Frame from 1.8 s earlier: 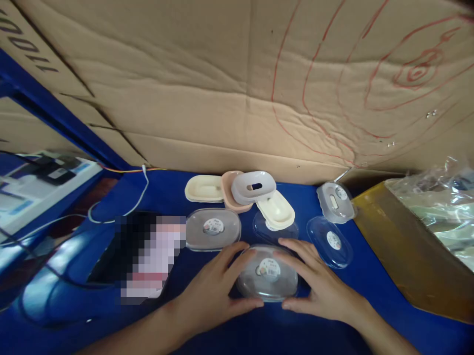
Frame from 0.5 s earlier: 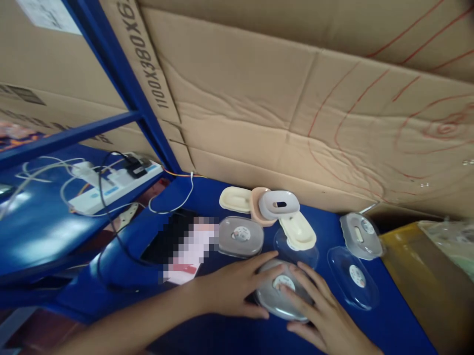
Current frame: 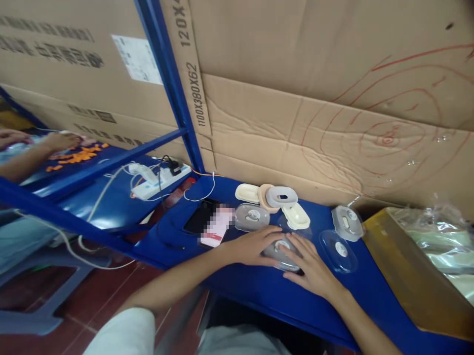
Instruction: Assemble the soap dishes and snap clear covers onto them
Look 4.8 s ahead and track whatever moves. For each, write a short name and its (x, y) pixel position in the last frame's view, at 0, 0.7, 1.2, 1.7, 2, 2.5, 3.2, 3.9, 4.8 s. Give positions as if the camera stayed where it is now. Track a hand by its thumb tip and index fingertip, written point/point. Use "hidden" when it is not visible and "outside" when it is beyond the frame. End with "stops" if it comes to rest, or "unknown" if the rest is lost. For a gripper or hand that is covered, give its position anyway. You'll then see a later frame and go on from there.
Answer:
clear cover with sticker: (283, 250) (286, 240) (290, 243) (288, 241) (285, 246) (264, 240) (258, 231) stops
gray slotted soap tray: (283, 253) (286, 243) (290, 245) (288, 243) (285, 248) (264, 242) (258, 233) stops
cream soap dish base: (295, 215) (295, 215) (295, 215) (295, 215) (295, 215) (295, 215) (300, 218) (300, 266) (300, 262)
left hand: (279, 269)/(288, 236) (272, 250)/(280, 241) (284, 269)/(291, 247) (282, 274)/(289, 246) (273, 274)/(287, 247) (243, 259)/(260, 240) (295, 288)/(310, 280) (289, 286)/(298, 257) (290, 277)/(298, 248)
right hand: (285, 269)/(279, 246) (326, 258)/(318, 243) (304, 242)/(295, 236) (317, 240)/(312, 231) (314, 239)/(309, 231) (301, 251)/(294, 242) (305, 229)/(301, 229) (318, 242)/(307, 228) (294, 210)/(285, 188)

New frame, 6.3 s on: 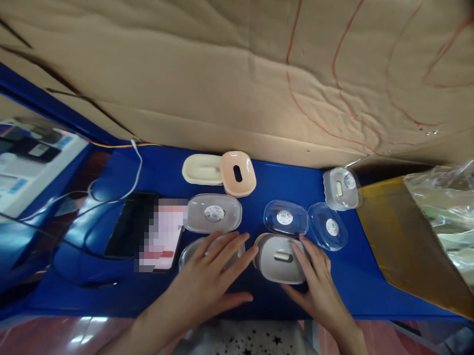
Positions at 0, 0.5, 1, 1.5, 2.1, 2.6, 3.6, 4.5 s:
clear cover with sticker: (197, 253) (197, 253) (197, 253) (197, 253) (197, 253) (197, 253) (197, 253) (277, 224)
gray slotted soap tray: (197, 255) (197, 255) (197, 255) (197, 255) (197, 255) (197, 255) (197, 255) (277, 227)
gray slotted soap tray: (281, 258) (277, 259) (280, 259) (279, 260) (285, 259) (283, 258) (283, 244) (291, 177)
clear cover with sticker: (286, 218) (286, 218) (286, 218) (286, 218) (281, 206) (286, 253) (282, 242) (290, 174)
left hand: (253, 289)/(256, 250) (229, 272)/(238, 249) (237, 276)/(250, 251) (258, 286)/(267, 259) (269, 278)/(281, 245) (266, 276)/(275, 241) (268, 264)/(277, 237) (268, 239)/(279, 228)
right hand: (289, 274)/(292, 244) (285, 272)/(269, 257) (280, 276)/(267, 262) (282, 280)/(279, 255) (288, 222)/(284, 201) (298, 273)/(300, 245) (293, 259)/(287, 241) (325, 239)/(328, 219)

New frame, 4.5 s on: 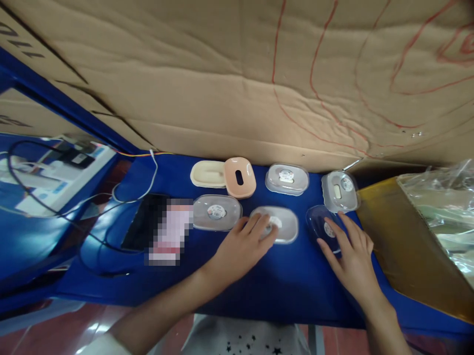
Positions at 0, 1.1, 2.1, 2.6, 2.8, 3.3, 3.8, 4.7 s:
clear cover with sticker: (274, 224) (283, 208) stops
gray slotted soap tray: (274, 227) (283, 211) stops
clear cover with sticker: (217, 212) (305, 245) stops
gray slotted soap tray: (217, 214) (305, 247) stops
cream soap dish base: (208, 175) (208, 175) (215, 183) (244, 260) (240, 260) (241, 259) hidden hidden
peach slotted soap tray: (239, 177) (239, 177) (239, 177) (239, 177) (239, 177) (242, 192) (240, 262) (242, 259)
left hand: (266, 239)/(277, 228) (312, 272)/(322, 253) (219, 195)/(219, 166) (235, 280)/(248, 244) (223, 230)/(241, 205) (228, 204)/(239, 177) (221, 280)/(236, 240) (227, 272)/(241, 256)
right hand: (322, 240)/(325, 220) (339, 259)/(342, 241) (256, 300)/(240, 293) (262, 286)/(249, 275) (258, 287)/(245, 277) (268, 295)/(256, 278) (259, 287)/(253, 268) (262, 278)/(251, 266)

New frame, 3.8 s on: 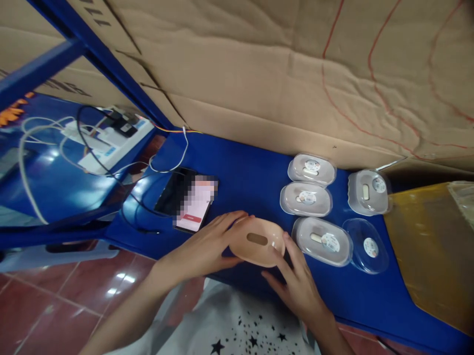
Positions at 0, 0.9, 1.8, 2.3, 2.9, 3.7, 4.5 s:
peach slotted soap tray: (257, 241) (257, 239) (269, 240) (265, 243) (257, 250) (253, 235) (261, 162)
clear cover with sticker: (366, 246) (366, 246) (364, 244) (372, 263) (261, 248) (255, 234) (261, 159)
left hand: (235, 254)/(254, 220) (240, 250)/(256, 237) (251, 250)/(258, 225) (247, 258)/(251, 220) (246, 263)/(253, 229) (245, 248)/(253, 225) (257, 179)/(259, 161)
right hand: (270, 268)/(268, 249) (272, 261)/(264, 248) (355, 256)/(379, 241) (348, 285)/(379, 255) (268, 271)/(264, 242) (259, 256)/(259, 229) (303, 269)/(302, 255)

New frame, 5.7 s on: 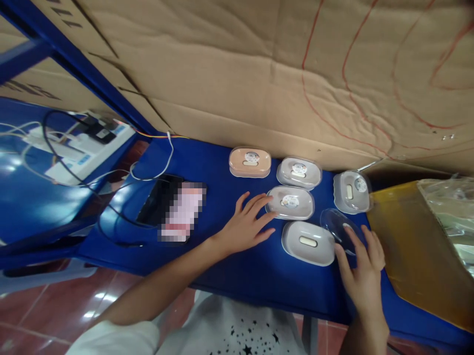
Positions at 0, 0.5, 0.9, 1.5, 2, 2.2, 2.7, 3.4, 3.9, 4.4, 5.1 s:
clear cover with sticker: (290, 202) (284, 204) (265, 205) (264, 185) stops
gray slotted soap tray: (290, 204) (284, 207) (267, 212) (270, 211) (263, 196) (263, 193) (264, 192) (265, 199) stops
gray slotted soap tray: (308, 243) (308, 243) (308, 243) (308, 243) (300, 241) (304, 232) (317, 210) (330, 226) stops
gray slotted soap tray: (298, 175) (298, 175) (298, 175) (298, 175) (298, 175) (298, 175) (298, 175) (298, 175) (298, 175) (298, 178) (304, 188)
clear cover with sticker: (298, 172) (298, 172) (298, 172) (298, 172) (298, 172) (298, 172) (298, 172) (303, 173) (310, 174) (318, 179) (318, 179)
peach slotted soap tray: (250, 163) (250, 163) (250, 163) (250, 163) (250, 163) (250, 163) (250, 163) (250, 163) (250, 163) (251, 167) (252, 172)
left hand: (272, 227)/(274, 216) (271, 225)/(278, 204) (266, 218)/(263, 197) (269, 231)/(269, 212) (255, 208)/(261, 201) (253, 204)/(261, 200) (252, 204)/(260, 200) (244, 174)/(251, 151) (235, 157)/(239, 150) (243, 178)/(258, 173) (247, 179)/(251, 180)
right hand: (338, 248)/(346, 229) (297, 261)/(292, 241) (288, 236)/(282, 218) (284, 239)/(278, 220) (301, 260)/(290, 229) (297, 250)/(293, 224) (313, 221)/(307, 208) (303, 186)/(301, 165) (315, 180)/(309, 174) (299, 190)/(289, 183) (349, 182)/(347, 173)

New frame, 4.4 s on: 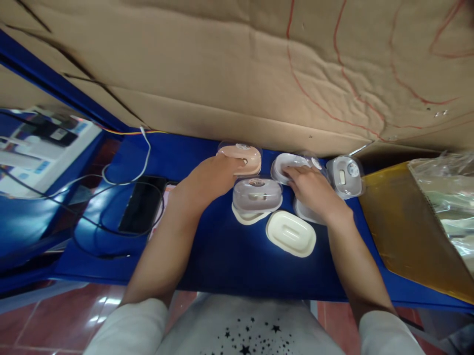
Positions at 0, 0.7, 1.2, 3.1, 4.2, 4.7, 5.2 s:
gray slotted soap tray: (290, 169) (299, 182) stops
peach slotted soap tray: (240, 161) (242, 166) (248, 168) (249, 176) (255, 181) (246, 165) (250, 172)
clear cover with sticker: (346, 176) (347, 175) hidden hidden (361, 166) stops
gray slotted soap tray: (344, 177) (344, 177) (341, 175) (332, 174) (331, 173) (327, 172) (338, 173)
left hand: (233, 172)/(248, 166) (237, 174)/(241, 174) (244, 175)/(251, 169) (256, 177)/(243, 182) (260, 188)/(257, 188) (247, 179)/(252, 174) unknown
right hand: (292, 180)/(282, 173) (342, 168)/(340, 158) (328, 180)/(343, 160) (329, 175)/(329, 172) (325, 181)/(325, 177) (324, 180)/(323, 172) (343, 166)/(335, 161)

